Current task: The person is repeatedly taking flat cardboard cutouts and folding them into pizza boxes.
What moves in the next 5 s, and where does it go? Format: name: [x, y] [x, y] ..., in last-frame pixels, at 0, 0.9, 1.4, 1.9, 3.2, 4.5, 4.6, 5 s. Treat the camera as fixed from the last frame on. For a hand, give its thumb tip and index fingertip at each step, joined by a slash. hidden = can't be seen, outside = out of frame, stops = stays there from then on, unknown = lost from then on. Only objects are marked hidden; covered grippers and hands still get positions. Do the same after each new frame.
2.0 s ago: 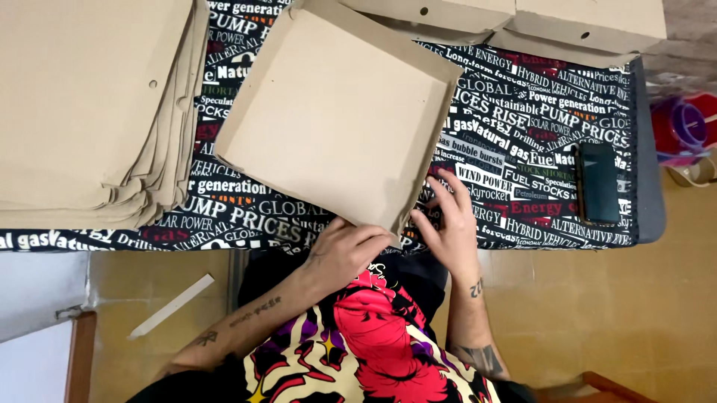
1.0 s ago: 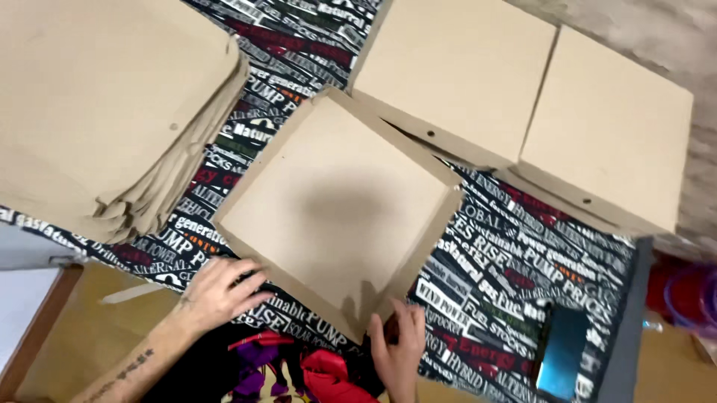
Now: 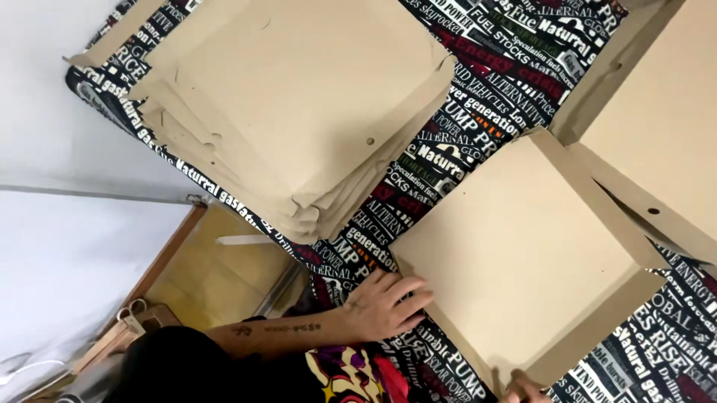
brown cardboard pizza box lid: [527, 257] [549, 322] [596, 389] outside outside outside stops
brown cardboard pizza box base: [297, 84] [296, 81] [294, 69] [303, 73] [321, 134] [457, 311] [453, 305] [457, 304]
left hand: [427, 316]/[431, 296] [320, 219]/[307, 202] [308, 210]/[301, 217] [303, 204]/[302, 204] [334, 296]/[327, 296] [344, 380]/[361, 396] [342, 374]/[359, 378] [331, 357]/[340, 349]
right hand: [500, 382]/[502, 386] outside outside outside outside [609, 322]/[618, 313] [615, 317]/[608, 321] [633, 319]/[637, 323]

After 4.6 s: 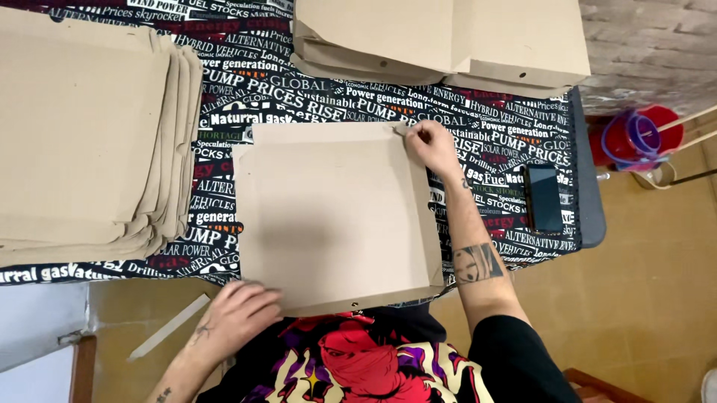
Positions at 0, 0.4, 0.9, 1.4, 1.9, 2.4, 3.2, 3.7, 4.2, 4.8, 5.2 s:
brown cardboard pizza box base: [336, 218] [336, 217] [337, 228] [335, 240] [372, 191] [377, 185] [381, 179] [365, 187] [395, 197] [394, 159] [392, 159]
left hand: [270, 320]/[282, 308] [255, 318]/[254, 303] [276, 327]/[271, 327] [274, 351]/[273, 343] [296, 264]/[296, 259] [307, 263]/[305, 258] [304, 258]/[313, 240] [261, 189]/[270, 171] [330, 298]/[334, 282] [308, 215]/[312, 212] [320, 227]/[322, 215]
right hand: [409, 134]/[408, 140] [419, 128]/[420, 127] [412, 123]/[399, 129] [398, 128]/[382, 142] [459, 113]/[456, 104] [389, 272]/[382, 268] [378, 269]/[369, 259] [400, 297]/[397, 256] [380, 276]/[381, 271] [361, 226]/[358, 226] [353, 236]/[349, 232]

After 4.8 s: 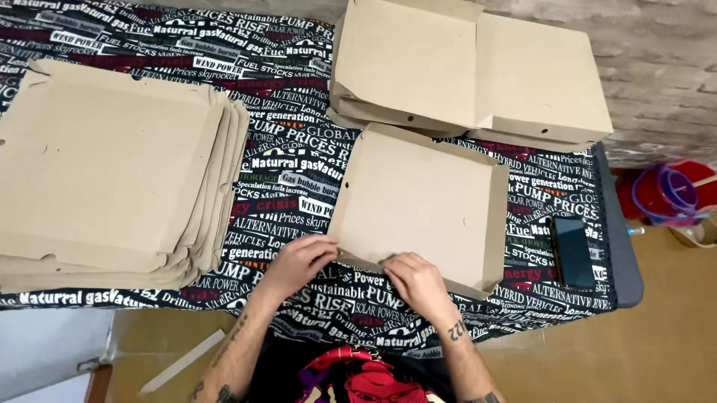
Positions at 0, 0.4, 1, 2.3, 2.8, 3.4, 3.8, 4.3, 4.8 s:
brown cardboard pizza box lid: [408, 62] [408, 62] [408, 62] [388, 73] [444, 89] [418, 162] [382, 206] [386, 231] [377, 231]
brown cardboard pizza box base: [420, 210] [419, 210] [396, 209] [395, 239] [395, 239] [395, 239] [395, 239] [395, 239] hidden
left hand: [334, 258]/[338, 255] [345, 270]/[348, 258] [326, 138]/[311, 122] [308, 104]/[281, 66] [323, 108]/[329, 95] [327, 136]/[330, 111] [295, 216]/[287, 180] [301, 311]/[306, 292] [289, 323]/[289, 296]
right hand: [385, 272]/[382, 271] [377, 281]/[372, 276] [432, 263]/[436, 249] [500, 242]/[505, 220] [509, 122]/[523, 108] [499, 167]/[508, 156] [471, 237]/[468, 226] [467, 268]/[474, 242] [465, 279]/[467, 248]

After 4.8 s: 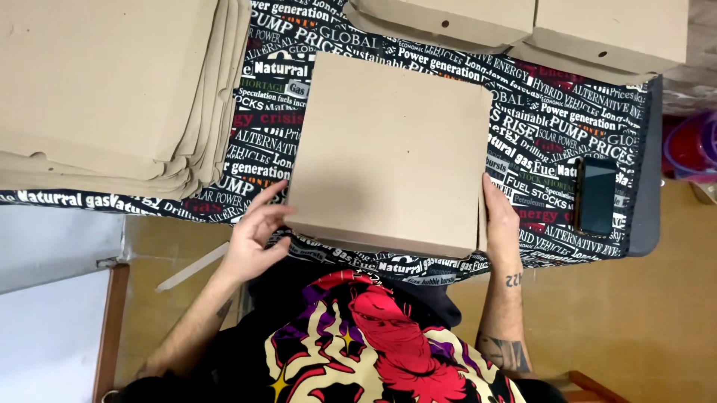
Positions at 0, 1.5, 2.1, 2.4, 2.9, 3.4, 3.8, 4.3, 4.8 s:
brown cardboard pizza box lid: [390, 151] [389, 164] [390, 162] [390, 162] [397, 164] [401, 162] [399, 156] [392, 158] [390, 154]
left hand: [290, 238]/[290, 212] [299, 246]/[287, 202] [304, 248]/[287, 200] [298, 239]/[289, 203] [309, 242]/[292, 203] [328, 241]/[304, 200] [316, 224]/[299, 193] [307, 220]/[294, 193] [304, 222]/[292, 191]
right hand: [477, 211]/[485, 178] [487, 221]/[488, 187] [492, 220]/[494, 189] [491, 225]/[489, 196] [497, 239]/[501, 208] [480, 234]/[488, 209] [488, 233]/[499, 208] [494, 227]/[480, 210] [480, 225]/[483, 203]

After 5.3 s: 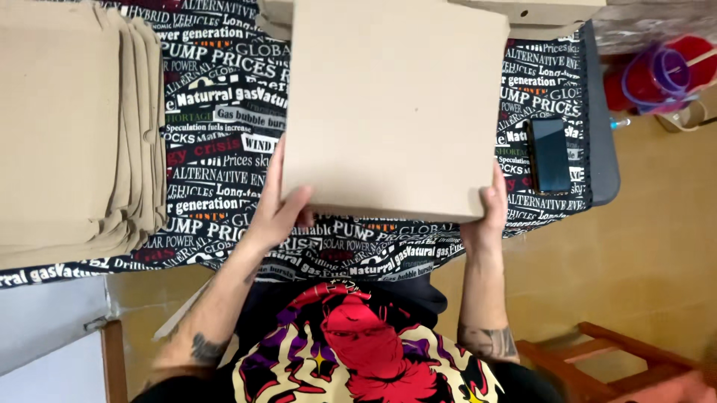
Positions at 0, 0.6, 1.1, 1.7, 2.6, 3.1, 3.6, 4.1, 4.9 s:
brown cardboard pizza box lid: [392, 106] outside outside outside outside outside outside outside outside
left hand: [308, 183]/[283, 130] outside outside outside outside outside outside outside outside
right hand: [492, 185]/[490, 151] [524, 148]/[519, 132] [611, 43]/[649, 19] outside outside outside outside outside outside

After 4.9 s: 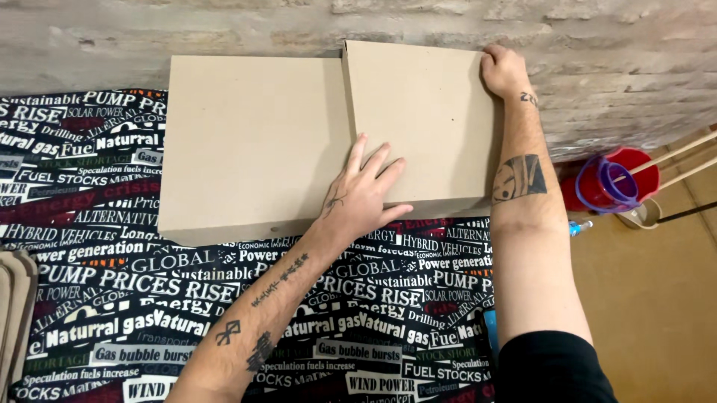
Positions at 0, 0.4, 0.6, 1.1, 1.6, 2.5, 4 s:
brown cardboard pizza box lid: [426, 121] [419, 132] [397, 184] hidden hidden hidden hidden
flat brown cardboard box cutout: hidden hidden outside outside outside [312, 369] [344, 321]
left hand: [410, 210]/[402, 164] [416, 205]/[402, 156] [419, 212]/[401, 158] [184, 399]/[161, 344] outside outside outside
right hand: [487, 54]/[483, 50] [488, 65]/[496, 52] [489, 134]/[490, 116] [362, 402]/[357, 378] outside outside outside

